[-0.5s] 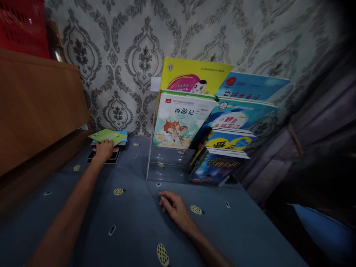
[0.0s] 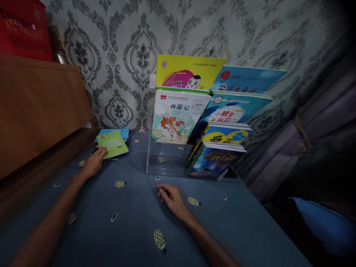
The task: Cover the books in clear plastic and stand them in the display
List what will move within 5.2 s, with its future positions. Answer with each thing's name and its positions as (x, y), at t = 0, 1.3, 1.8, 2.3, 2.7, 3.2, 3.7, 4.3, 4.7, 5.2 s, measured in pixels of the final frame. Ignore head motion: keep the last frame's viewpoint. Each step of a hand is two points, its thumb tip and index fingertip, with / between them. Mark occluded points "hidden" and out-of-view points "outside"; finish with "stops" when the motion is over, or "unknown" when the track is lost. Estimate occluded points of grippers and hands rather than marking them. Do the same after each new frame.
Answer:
small green paperback book: (112, 145) (113, 150) (116, 153) (116, 169) (114, 169) (114, 188) (119, 203) (153, 218) (188, 225) (193, 227)
left hand: (101, 159)/(109, 154) (109, 142)/(105, 140) (100, 151)/(101, 147) (97, 168)/(98, 164) (128, 162)/(127, 158) (114, 176)/(112, 168) (117, 189)/(116, 177) (153, 201)/(152, 186) (185, 204)/(184, 191) (168, 191)/(175, 179)
right hand: (158, 189)/(154, 189) (159, 189)/(153, 188) (158, 189)/(152, 188) (158, 189)/(152, 188) (158, 190)/(153, 188) (158, 191)/(152, 188) (178, 201)/(171, 199) (185, 202)/(177, 194) (198, 198)/(190, 189) (176, 213)/(169, 202)

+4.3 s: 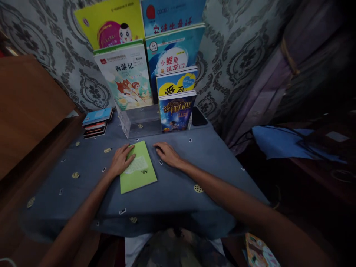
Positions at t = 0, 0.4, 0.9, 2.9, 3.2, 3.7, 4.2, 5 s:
small green paperback book: (136, 165) (158, 163) (162, 164) (146, 158) stops
left hand: (133, 155)/(133, 146) (156, 151)/(158, 143) (143, 145)/(149, 136) (158, 168)/(155, 155) (157, 167)/(161, 154) (165, 159)/(162, 158) (164, 158)/(161, 158) (164, 160)/(162, 162)
right hand: (157, 150)/(151, 146) (167, 145)/(162, 140) (148, 157)/(144, 152) (171, 142)/(167, 146) (173, 144)/(169, 148) (173, 144)/(166, 143) (172, 143)/(167, 147) (169, 150)/(169, 154)

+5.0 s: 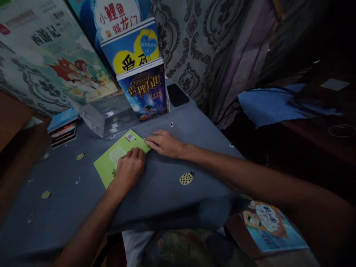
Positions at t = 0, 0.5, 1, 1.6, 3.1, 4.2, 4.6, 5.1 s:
small green paperback book: (122, 157) (124, 159) (130, 160) (131, 152) (130, 151) (129, 155) (132, 154) (140, 177)
left hand: (142, 156)/(142, 158) (117, 149)/(117, 147) (116, 150)/(118, 145) (148, 171)/(147, 161) (148, 173)/(145, 171) (129, 186)/(128, 160) (131, 191)/(129, 162) (135, 224)/(136, 196)
right hand: (146, 143)/(148, 147) (144, 158)/(146, 158) (142, 143)/(139, 141) (144, 143)/(138, 137) (151, 169)/(137, 163) (140, 160)/(134, 153) (139, 141)/(136, 132) (143, 162)/(137, 150)

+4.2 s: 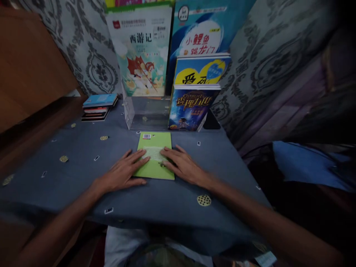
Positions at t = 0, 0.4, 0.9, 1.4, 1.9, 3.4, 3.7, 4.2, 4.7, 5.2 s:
small green paperback book: (154, 154) (154, 154) (157, 178) (151, 214) (152, 152) (154, 154) (154, 154) (153, 154) (153, 154) (146, 158)
left hand: (144, 182)/(151, 158) (145, 188)/(152, 160) (139, 222)/(153, 195) (127, 232)/(142, 210) (129, 132)/(134, 139) (141, 140)/(143, 139) (141, 141)/(143, 140) (141, 141)/(143, 139) stops
right hand: (163, 163)/(158, 154) (163, 144)/(162, 136) (165, 166)/(161, 152) (174, 196)/(164, 178) (168, 176)/(162, 178) (156, 147)/(151, 142) (162, 143)/(159, 136) (169, 139)/(162, 133) (170, 137)/(163, 132) (171, 136)/(165, 133)

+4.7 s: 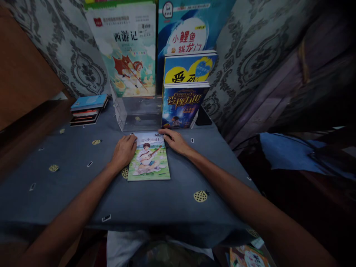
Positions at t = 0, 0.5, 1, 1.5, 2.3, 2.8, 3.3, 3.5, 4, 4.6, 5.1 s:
small green paperback book: (149, 154) (141, 159) (134, 160) (136, 159) (136, 159) (135, 159) (135, 158) (136, 157) (140, 155) stops
left hand: (135, 142)/(138, 140) (133, 141)/(139, 138) (146, 147)/(145, 145) (156, 157)/(152, 156) (155, 154)/(151, 157) (156, 156)/(151, 158) (155, 153)/(153, 153) (151, 150)/(152, 146) (153, 155)/(153, 148) (150, 178)/(153, 168) (151, 177)/(152, 172)
right hand: (164, 136)/(157, 132) (165, 135)/(159, 133) (164, 143)/(158, 140) (167, 139)/(160, 136) (169, 135)/(162, 133) (165, 140)/(159, 138) (161, 144)/(158, 147) (159, 141)/(155, 142) (156, 138)/(150, 135) (156, 142)/(149, 140) (158, 167)/(148, 165)

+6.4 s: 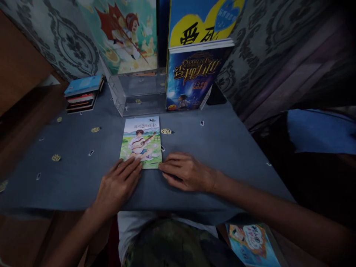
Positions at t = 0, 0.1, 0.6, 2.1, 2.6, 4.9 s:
left hand: (138, 175)/(146, 165) (128, 174)/(137, 163) (125, 175)/(132, 164) (158, 144)/(162, 133) (153, 165)/(160, 151) (119, 123)/(123, 128)
right hand: (162, 173)/(157, 173) (162, 173)/(158, 173) (162, 154)/(155, 152) (157, 117)/(152, 112) (154, 121)/(151, 119) (153, 145)/(156, 126)

